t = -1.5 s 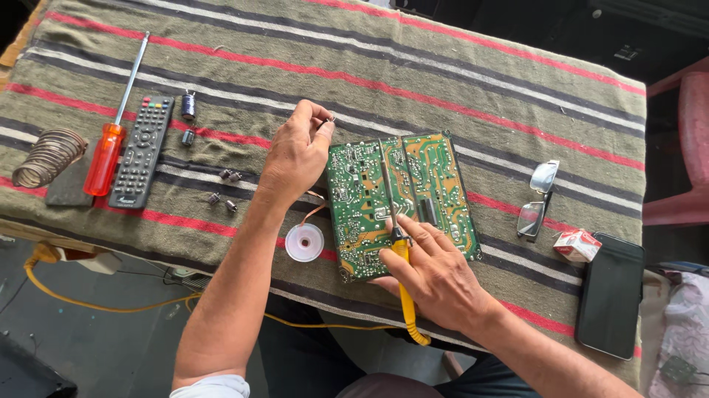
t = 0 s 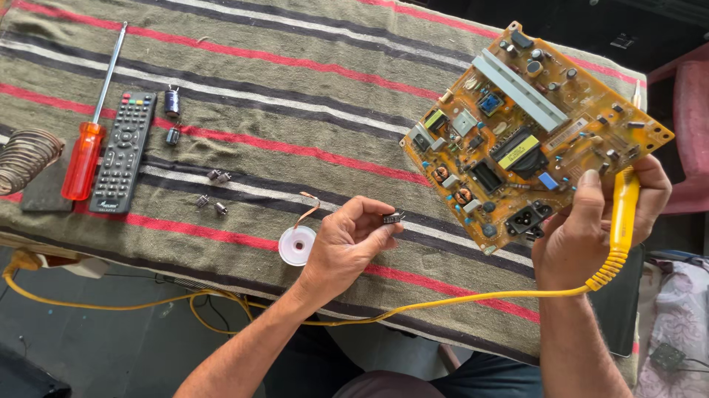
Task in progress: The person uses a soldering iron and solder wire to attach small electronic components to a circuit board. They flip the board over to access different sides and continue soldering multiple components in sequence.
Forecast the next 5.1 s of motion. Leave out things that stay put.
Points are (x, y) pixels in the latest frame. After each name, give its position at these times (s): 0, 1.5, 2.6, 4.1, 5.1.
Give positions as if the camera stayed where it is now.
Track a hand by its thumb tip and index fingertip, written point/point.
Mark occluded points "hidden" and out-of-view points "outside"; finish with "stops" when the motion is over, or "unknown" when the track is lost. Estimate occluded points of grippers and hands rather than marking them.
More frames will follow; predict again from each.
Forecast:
green and orange circuit board: (526, 135) (508, 182) (417, 135) (427, 137) (431, 138)
yellow soldering iron: (627, 188) (647, 171) (585, 119) (526, 159) (528, 160)
small black capacitor: (392, 218) (434, 148) (338, 171) (396, 216) (397, 214)
left hand: (390, 229)/(394, 214) (433, 155)/(445, 144) (337, 186)/(339, 163) (394, 230)/(398, 213) (396, 227)/(399, 211)
right hand: (593, 175)/(626, 160) (621, 148)/(642, 148) (549, 111)/(556, 98) (494, 158)/(515, 126) (496, 159)/(513, 130)

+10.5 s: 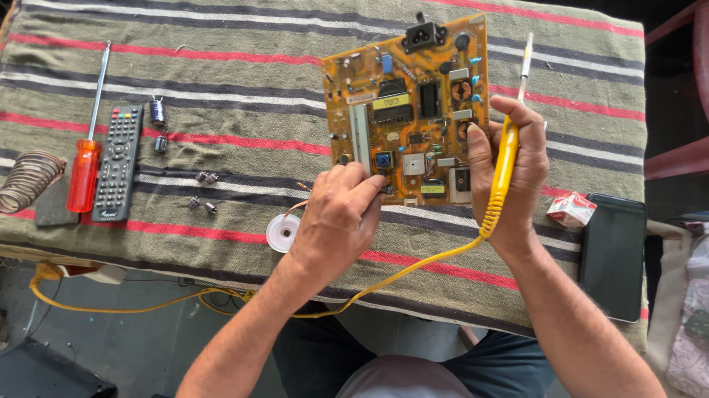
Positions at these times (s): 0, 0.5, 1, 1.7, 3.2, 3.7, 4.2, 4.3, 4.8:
green and orange circuit board: (409, 113) (402, 125) (402, 124) (402, 124) (404, 121) (408, 118) (416, 106) (419, 98) (434, 174)
yellow soldering iron: (511, 130) (500, 124) (495, 124) (496, 122) (496, 120) (503, 118) (525, 101) (542, 90) (582, 78)
left hand: (378, 198)/(381, 181) (391, 189)/(387, 186) (385, 189)/(391, 184) (393, 191)/(386, 189) (390, 204)/(392, 178) (386, 193)/(392, 172) (394, 143)/(405, 123) (402, 132)/(414, 110) (416, 109)/(419, 99)
right hand: (469, 130)/(489, 107) (457, 135)/(479, 114) (451, 143)/(472, 119) (447, 141)/(469, 120) (448, 140)/(467, 119) (458, 136)/(473, 119) (444, 141)/(484, 107) (451, 138)/(495, 99) (496, 114)/(543, 81)

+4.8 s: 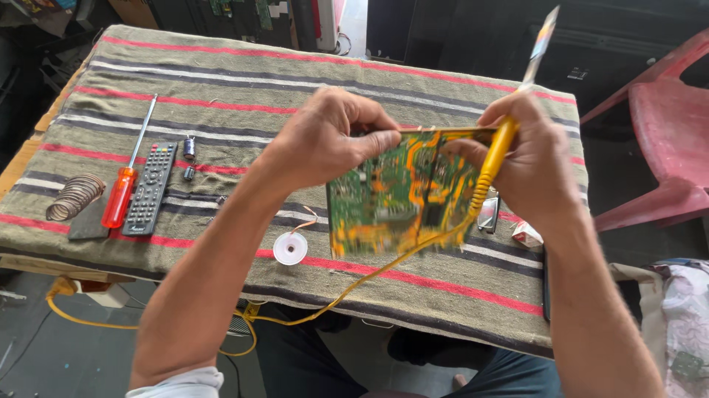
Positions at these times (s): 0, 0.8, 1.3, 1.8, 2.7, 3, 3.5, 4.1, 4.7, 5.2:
green and orange circuit board: (408, 192) (409, 229) (415, 233) (416, 235) (416, 236) (414, 239) (385, 239) (387, 243) (390, 244) (392, 246)
yellow soldering iron: (508, 122) (425, 151) (429, 153) (428, 157) (424, 157) (424, 155) (544, 205) (496, 125) (459, 127) (450, 120)
small red and white box: (526, 234) (526, 234) (526, 234) (526, 234) (526, 234) (526, 234) (517, 232) (469, 144) (428, 153) (422, 135)
left hand: (392, 141)/(395, 136) (382, 172)/(386, 175) (389, 178)/(394, 181) (390, 179)/(395, 182) (391, 179)/(396, 183) (390, 179)/(395, 182) (369, 177)/(373, 180) (371, 180)/(376, 183) (376, 181)/(380, 185) (377, 182)/(381, 185)
right hand: (452, 147)/(484, 124) (396, 178)/(411, 156) (400, 183)/(413, 161) (400, 186)/(415, 170) (399, 183)/(410, 183) (400, 183)/(409, 180) (512, 237)/(526, 213) (464, 157)/(475, 137) (427, 168)/(441, 143) (420, 146)/(432, 131)

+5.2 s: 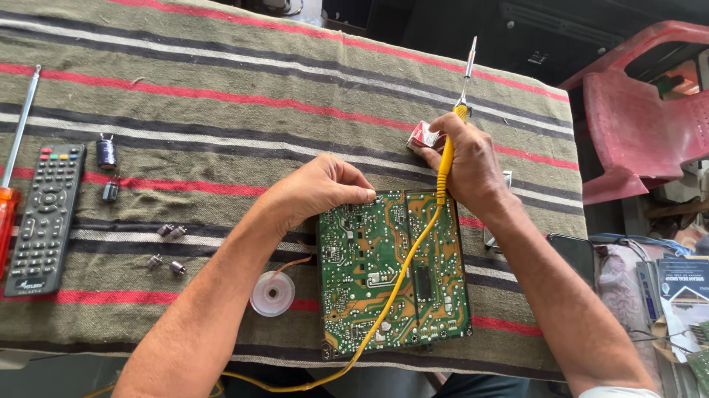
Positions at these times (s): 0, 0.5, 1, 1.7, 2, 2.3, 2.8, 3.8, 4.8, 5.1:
yellow soldering iron: (456, 119) (462, 126) (460, 119) (532, 220) (524, 226) (524, 230) (520, 228) (520, 227) (490, 259) (487, 259)
right hand: (419, 149)/(434, 132) (435, 152)/(435, 141) (438, 147)/(437, 125) (572, 233)/(538, 201) (546, 227)/(525, 213) (543, 229)/(523, 219) (539, 227)/(521, 218) (538, 225)/(521, 215) (497, 264)/(489, 245) (493, 263)/(484, 246)

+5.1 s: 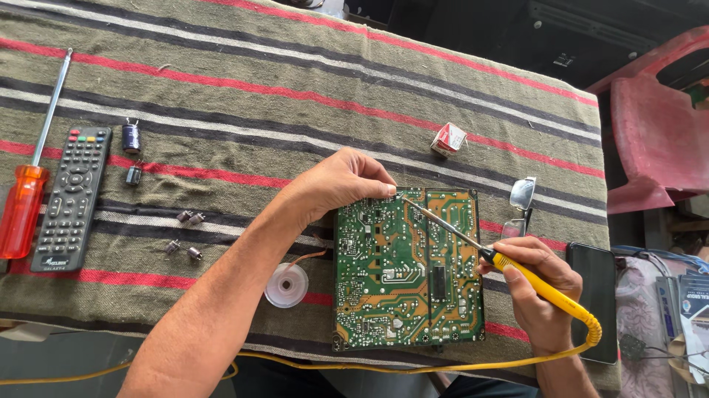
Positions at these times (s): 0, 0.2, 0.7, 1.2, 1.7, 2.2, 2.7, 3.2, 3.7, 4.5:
green and orange circuit board: (408, 269) (407, 269) (406, 269) (406, 260) (394, 211) (395, 210) stops
yellow soldering iron: (502, 262) (498, 264) (495, 263) (492, 251) (468, 192) (469, 192) (476, 192) (474, 195) stops
left hand: (394, 191)/(397, 191) (392, 191)/(397, 191) (389, 191)/(395, 190) (388, 182)/(393, 180) (378, 144)/(381, 138) (377, 140)/(381, 137) (376, 138)/(379, 133) stops
right hand: (508, 266)/(500, 248) (500, 271)/(495, 252) (501, 267)/(493, 251) (501, 256)/(488, 242) (474, 186)/(459, 178) (476, 191)/(463, 181) (488, 187)/(474, 179) (483, 191)/(470, 182) (478, 198)/(466, 188) (480, 199)/(471, 188)

